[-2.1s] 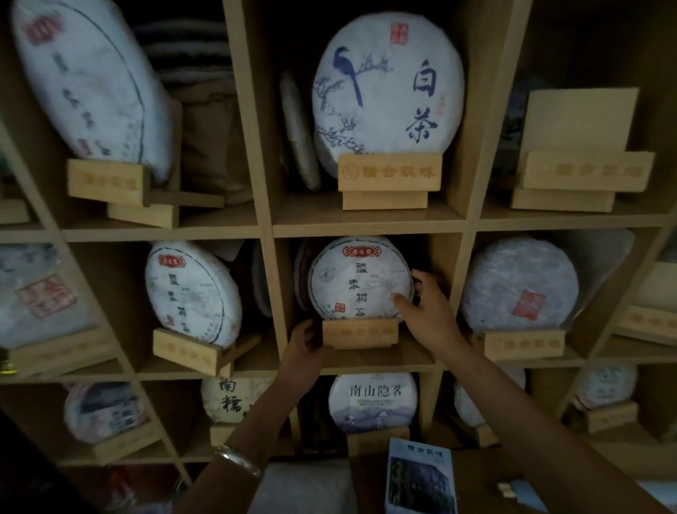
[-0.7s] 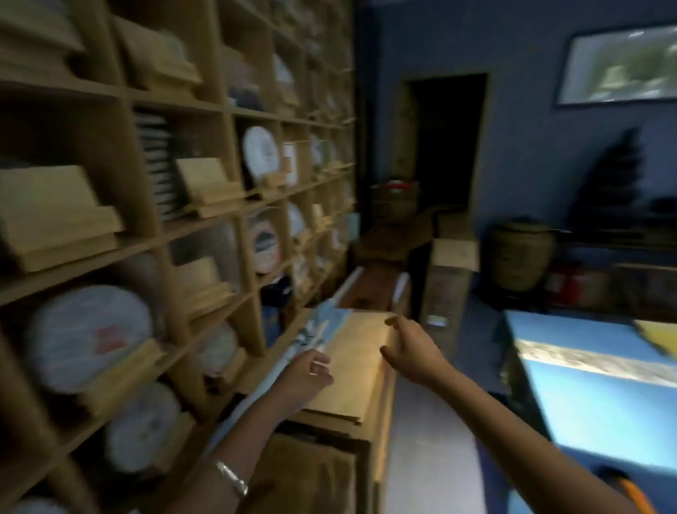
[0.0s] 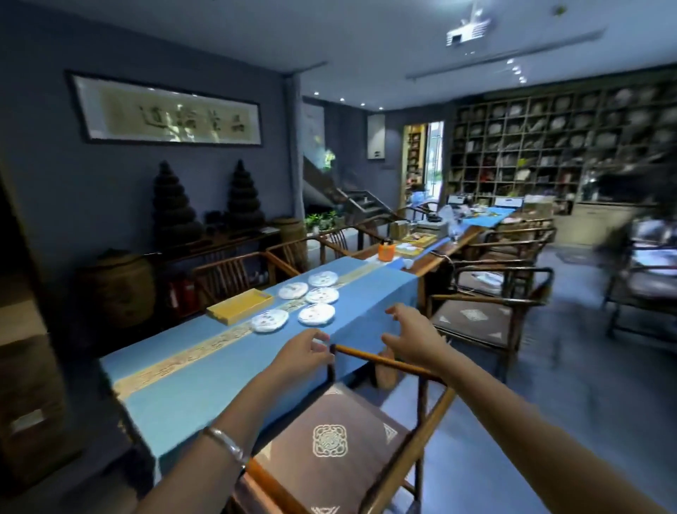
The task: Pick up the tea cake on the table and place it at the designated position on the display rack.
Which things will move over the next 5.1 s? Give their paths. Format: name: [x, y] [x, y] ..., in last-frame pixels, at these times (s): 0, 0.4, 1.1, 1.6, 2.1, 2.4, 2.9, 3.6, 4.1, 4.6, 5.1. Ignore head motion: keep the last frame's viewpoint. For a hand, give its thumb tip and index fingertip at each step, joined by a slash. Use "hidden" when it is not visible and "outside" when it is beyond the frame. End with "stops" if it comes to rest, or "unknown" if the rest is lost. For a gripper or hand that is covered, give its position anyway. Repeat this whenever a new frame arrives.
white paper-wrapped tea cake with red label: [316, 314] [316, 314] [316, 314] [316, 314] [316, 314] [316, 314] [316, 314] [319, 315] [322, 312] [320, 302] [311, 273]
left hand: [330, 355]/[329, 342] [466, 317]/[461, 308] [419, 266]/[415, 262] [362, 272]/[356, 269] [357, 276]/[349, 277] [353, 277]/[344, 279] [322, 290]/[314, 288] [307, 313]/[299, 315] [316, 303]/[306, 315] [317, 299]/[303, 300] [311, 270]/[295, 274]
right hand: [381, 335]/[388, 312] [507, 306]/[506, 290] [454, 259]/[452, 250] [382, 259]/[378, 253] [367, 264]/[359, 261] [367, 266]/[359, 263] [343, 284]/[338, 283] [331, 307]/[334, 309] [330, 306]/[329, 305] [329, 297]/[325, 295] [318, 271]/[315, 267]

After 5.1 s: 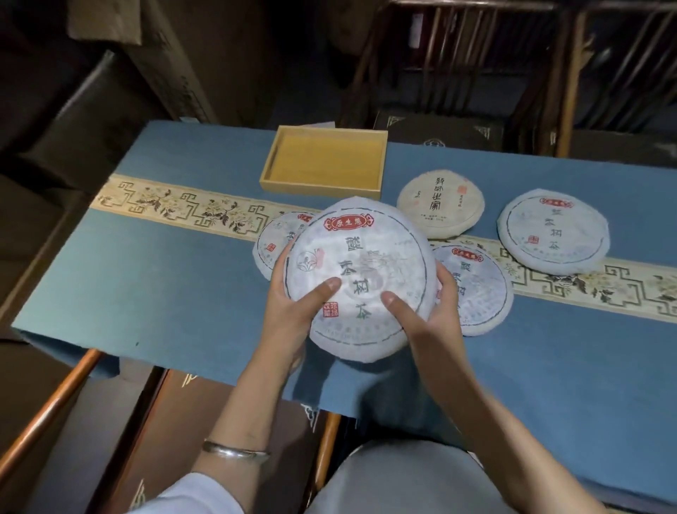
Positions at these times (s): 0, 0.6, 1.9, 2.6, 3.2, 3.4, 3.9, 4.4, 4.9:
white paper-wrapped tea cake with red label: [360, 279] [258, 223] hidden hidden hidden hidden hidden hidden hidden
left hand: [344, 284]/[316, 241] [190, 253]/[119, 221] unknown
right hand: [383, 297]/[423, 256] [292, 236]/[338, 183] unknown

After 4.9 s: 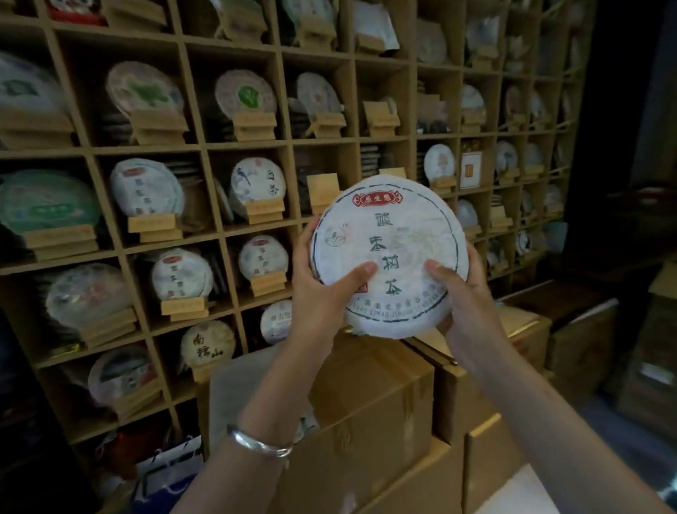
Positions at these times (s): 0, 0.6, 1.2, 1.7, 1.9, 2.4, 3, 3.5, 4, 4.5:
white paper-wrapped tea cake with red label: [388, 256] [386, 219] [382, 192] [367, 185] [361, 178] [355, 172] [367, 161] [373, 149] [370, 157] [372, 166]
wooden tea cake display stand: [323, 192] [323, 192] [323, 192] [323, 192] [323, 192] [318, 195] [333, 193] [358, 194] [364, 194] [368, 201]
left hand: [373, 262]/[323, 217] [378, 225]/[352, 203] [375, 198]/[352, 180] [352, 184]/[343, 180] [315, 182]/[317, 185] [326, 200]/[303, 188] [334, 199]/[323, 192] [355, 200]/[346, 191] [361, 191]/[350, 185] [367, 195]/[355, 188]
right hand: [423, 263]/[445, 232] [410, 215]/[417, 199] [394, 191]/[393, 181] [378, 182]/[376, 175] [372, 178]/[371, 171] [367, 172]/[366, 166] [379, 161]/[380, 153] [384, 150]/[386, 141] [381, 159]/[383, 149] [387, 159]/[385, 159]

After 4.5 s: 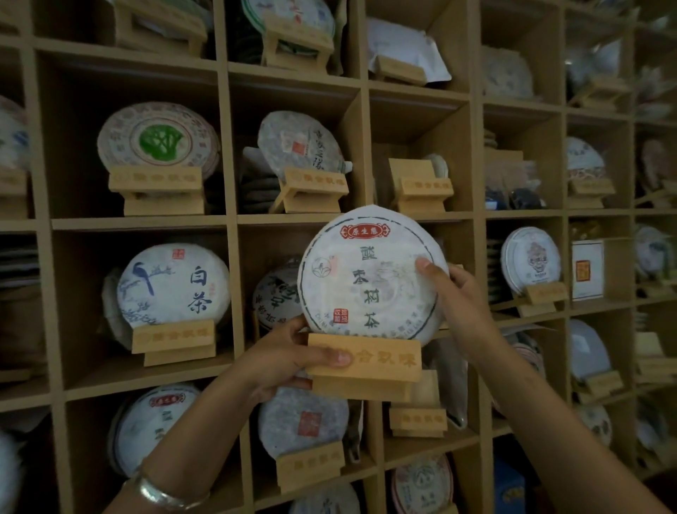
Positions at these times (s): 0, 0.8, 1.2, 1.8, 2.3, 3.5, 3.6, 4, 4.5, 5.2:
white paper-wrapped tea cake with red label: [372, 280] [333, 291] [313, 275] [304, 276] [303, 273] [304, 275] [304, 275] hidden hidden hidden
wooden tea cake display stand: [364, 364] [339, 362] [320, 338] [312, 329] [310, 324] [309, 324] [309, 324] hidden hidden hidden
left hand: [350, 363]/[340, 322] [329, 363]/[322, 331] [313, 339]/[298, 312] [305, 323]/[289, 306] [303, 322]/[281, 303] [425, 377]/[415, 355] [457, 400]/[448, 381] outside unknown
right hand: [418, 262]/[413, 262] [372, 260]/[372, 261] [349, 249]/[351, 245] [336, 254]/[337, 251] [334, 255]/[335, 251] [462, 346]/[464, 332] [513, 366]/[514, 351] outside unknown

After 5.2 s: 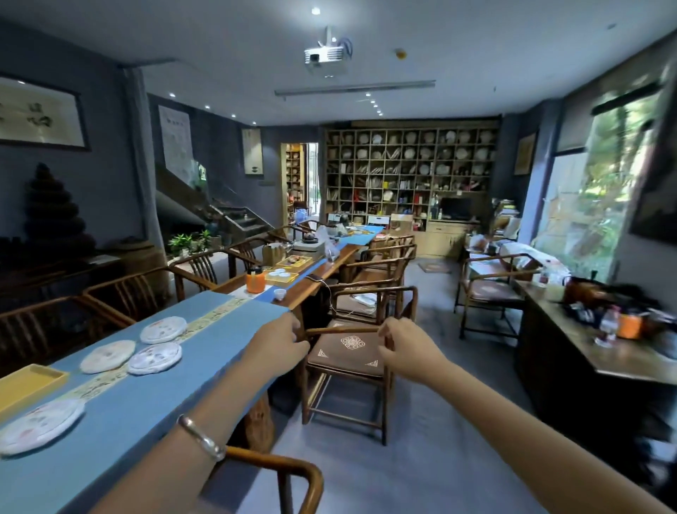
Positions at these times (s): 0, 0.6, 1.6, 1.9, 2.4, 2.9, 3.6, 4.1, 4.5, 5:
bluish-white paper-wrapped tea cake with red label: [154, 358] [154, 358] [154, 358] [154, 358] [154, 358] [157, 356] [156, 350] [141, 327] [125, 316] [120, 309]
left hand: [302, 338]/[300, 329] [341, 276]/[335, 270] [191, 298]/[180, 298] [177, 315]/[165, 316] [141, 341]/[129, 345] [142, 362]/[127, 367] [149, 353]/[134, 353] [135, 325]/[115, 333] [122, 318]/[100, 322] [118, 307]/[95, 314]
right hand: [378, 344]/[380, 333] [381, 280]/[382, 277] [217, 278]/[211, 277] [201, 292]/[194, 292] [172, 325]/[167, 323] [177, 348]/[176, 344] [165, 341]/[163, 341] [150, 312]/[147, 314] [138, 305]/[134, 305] [134, 301]/[125, 300]

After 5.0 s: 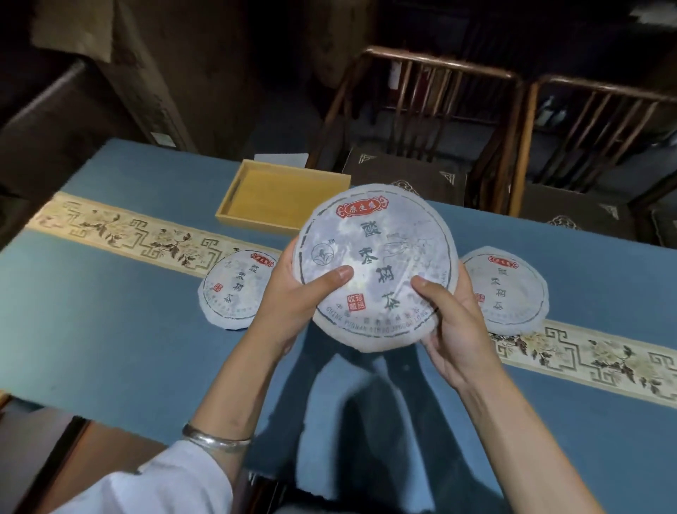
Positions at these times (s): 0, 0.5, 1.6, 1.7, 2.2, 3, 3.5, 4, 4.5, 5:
bluish-white paper-wrapped tea cake with red label: [376, 267] [295, 333] hidden hidden hidden hidden hidden hidden hidden hidden
left hand: [351, 278]/[333, 235] [268, 374]/[218, 314] unknown
right hand: [410, 284]/[424, 243] [341, 336]/[332, 274] unknown

